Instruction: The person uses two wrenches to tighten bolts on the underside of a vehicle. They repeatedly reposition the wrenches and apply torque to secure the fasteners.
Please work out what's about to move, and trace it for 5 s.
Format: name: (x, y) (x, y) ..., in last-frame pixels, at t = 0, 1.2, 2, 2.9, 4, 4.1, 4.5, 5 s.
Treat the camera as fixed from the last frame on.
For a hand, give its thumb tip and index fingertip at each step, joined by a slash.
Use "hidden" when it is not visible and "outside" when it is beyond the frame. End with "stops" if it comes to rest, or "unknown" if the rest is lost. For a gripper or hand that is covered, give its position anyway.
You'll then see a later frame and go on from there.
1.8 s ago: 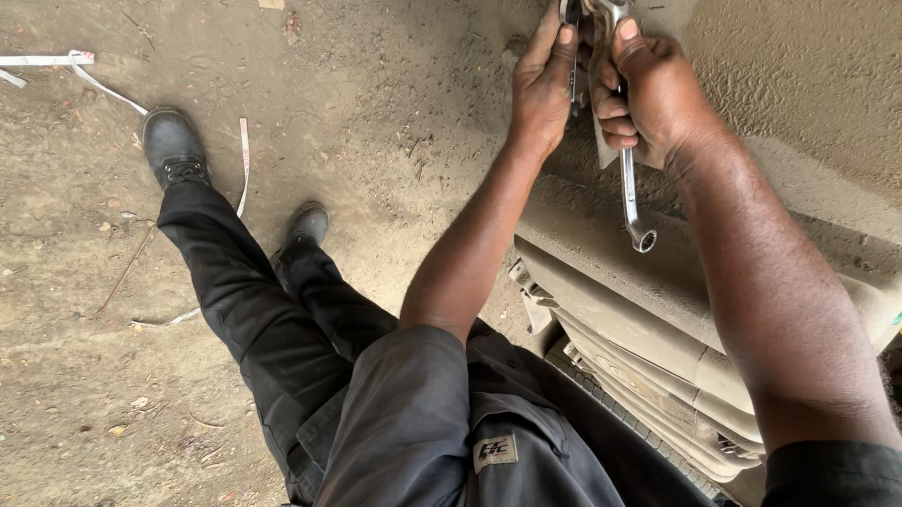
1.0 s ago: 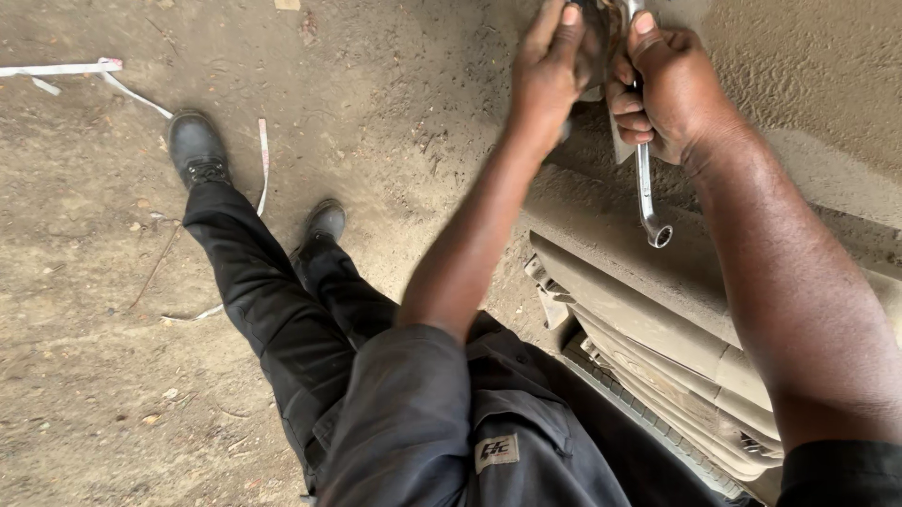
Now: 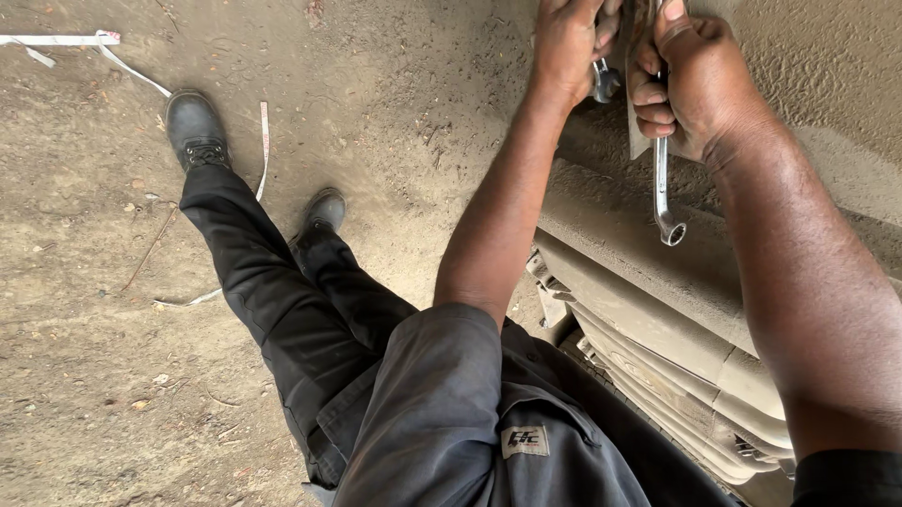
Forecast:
long silver offset ring wrench: (660, 110) (659, 102) (682, 83) (687, 73) (678, 73) (675, 77) stops
silver double open-end wrench: (582, 31) (584, 26) (585, 7) outside outside (577, 3) (569, 0) (563, 3)
left hand: outside/(604, 5) outside outside outside outside outside outside outside
right hand: outside/(663, 67) outside/(665, 58) outside/(675, 31) outside/(680, 28) outside/(672, 29) outside/(670, 29) outside/(668, 35) outside/(665, 36)

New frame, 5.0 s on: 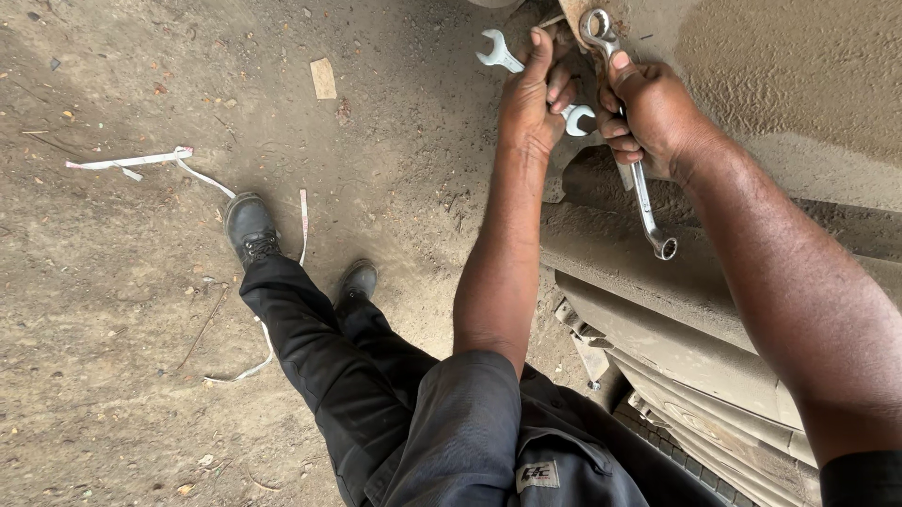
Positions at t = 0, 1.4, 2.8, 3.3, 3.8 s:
long silver offset ring wrench: (629, 135) (625, 140) (622, 143) (629, 145) (581, 166)
silver double open-end wrench: (536, 85) (543, 90) (563, 96) (571, 99) (575, 109)
left hand: (533, 41)/(564, 32) (551, 51)/(570, 64) (570, 75)/(555, 49) (586, 81)/(589, 77) (611, 142)/(614, 141)
right hand: (618, 48)/(617, 106) (611, 53)/(611, 109) (609, 58)/(610, 115) (617, 60)/(619, 116) (602, 80)/(583, 126)

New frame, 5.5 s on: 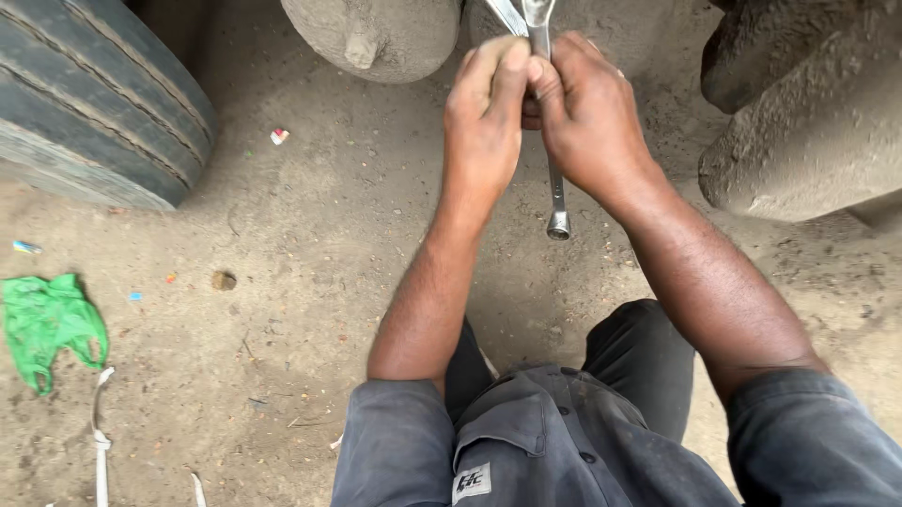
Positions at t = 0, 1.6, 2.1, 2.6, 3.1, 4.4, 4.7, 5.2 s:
long silver offset ring wrench: (548, 113) outside outside outside outside outside stops
silver double open-end wrench: (524, 42) (612, 49) (574, 27) (579, 24) (564, 26) (571, 77) (530, 88) (574, 79)
left hand: (522, 45)/(535, 44) (507, 29)/outside (512, 46)/outside (517, 35)/outside (530, 34)/outside (498, 51)/outside (492, 48)/outside (503, 43)/outside
right hand: (530, 61)/(536, 57) (656, 64)/(678, 47) (629, 16)/(618, 4) (617, 17)/(599, 2) (612, 7)/outside (561, 75)/(563, 68) (507, 96)/(516, 87) (576, 75)/(579, 69)

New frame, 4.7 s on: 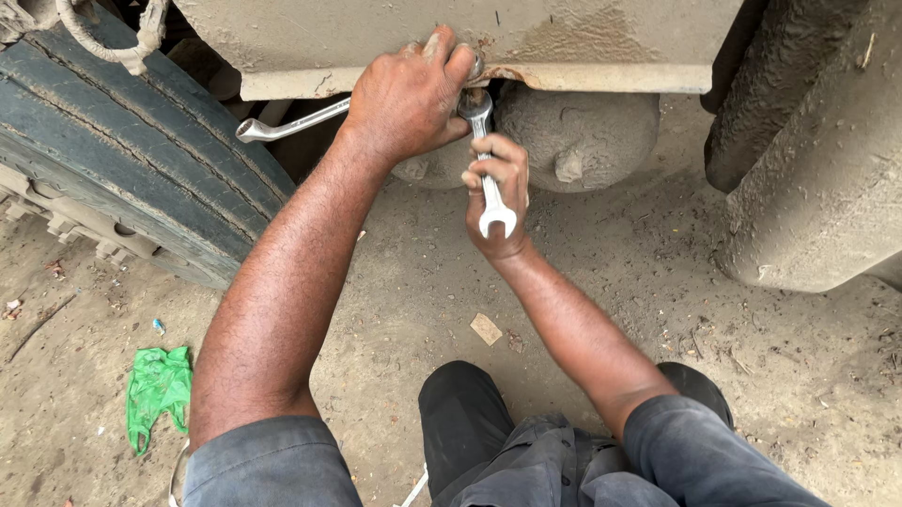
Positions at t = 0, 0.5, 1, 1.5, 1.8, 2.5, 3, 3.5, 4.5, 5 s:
long silver offset ring wrench: (357, 103) (357, 103) (348, 91) (350, 101) (348, 94) (340, 90) (337, 88) (334, 95) (330, 111) hidden
silver double open-end wrench: (486, 161) (521, 147) (524, 80) (560, 84) (540, 146) (520, 134) (534, 116) (538, 101) (533, 75) (519, 60)
left hand: (462, 125)/(456, 51) (469, 120)/(460, 53) (478, 109)/(456, 53) (473, 111)/(448, 43) (463, 111)/(446, 42) (456, 105)/(442, 36) (457, 107)/(437, 32) (452, 107)/(436, 29) (426, 63)/(439, 39) unknown
right hand: (465, 173)/(476, 161) (519, 146)/(525, 137) (573, 50)/(551, 46) (600, 52)/(585, 42) (541, 150)/(540, 136) (506, 132)/(504, 129) (542, 115)/(544, 106) (561, 98)/(548, 95) (567, 70)/(547, 52) (553, 49)/(526, 42)

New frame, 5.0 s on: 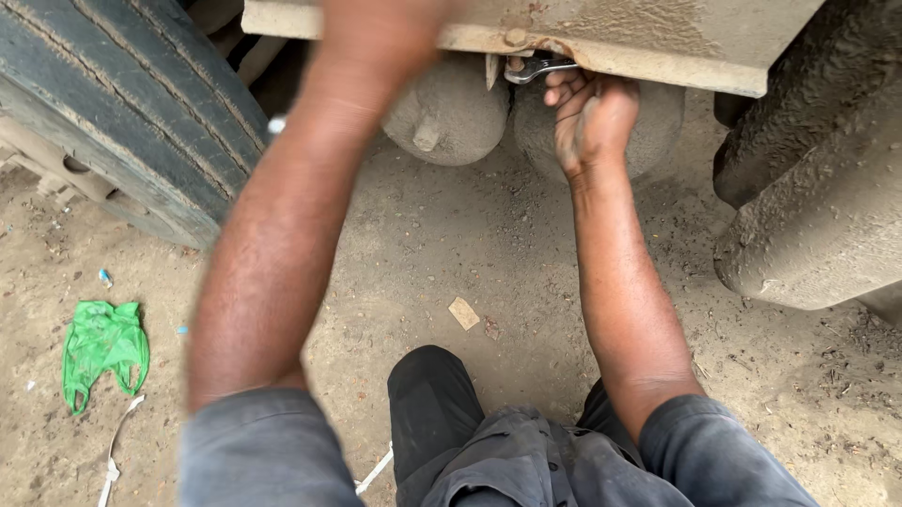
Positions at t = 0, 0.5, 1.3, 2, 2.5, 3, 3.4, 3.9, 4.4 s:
long silver offset ring wrench: hidden hidden (356, 49) (382, 63) (410, 40) (408, 46) (458, 154) (566, 225) (668, 126)
silver double open-end wrench: (575, 63) (562, 59) (546, 63) (550, 76) (556, 41) (578, 147) (698, 49) (608, 44) outside
right hand: (611, 59)/(586, 48) (597, 53)/(573, 40) (602, 44)/(567, 39) (616, 40)/(573, 42) (601, 12)/(574, 17) (589, 132)/(567, 134) (661, 47)/(657, 38) (597, 74)/(585, 54) (615, 20)/(622, 3)

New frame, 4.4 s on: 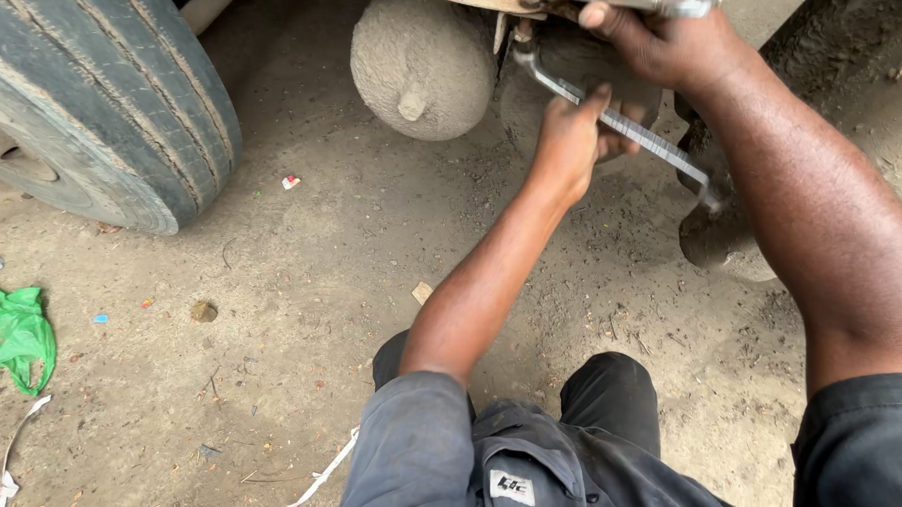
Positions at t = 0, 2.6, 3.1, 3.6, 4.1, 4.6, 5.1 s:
long silver offset ring wrench: (617, 121) (608, 83) (596, 132) (603, 124) (595, 128) (581, 130) (574, 176)
silver double open-end wrench: (630, 4) hidden hidden hidden hidden hidden (600, 194)
left hand: (599, 88)/(618, 93) (627, 59)/(609, 58) (601, 101)/(599, 99) (614, 86)/(614, 85) (606, 94)/(598, 88) (523, 68)/(513, 41) (515, 100)/(513, 81)

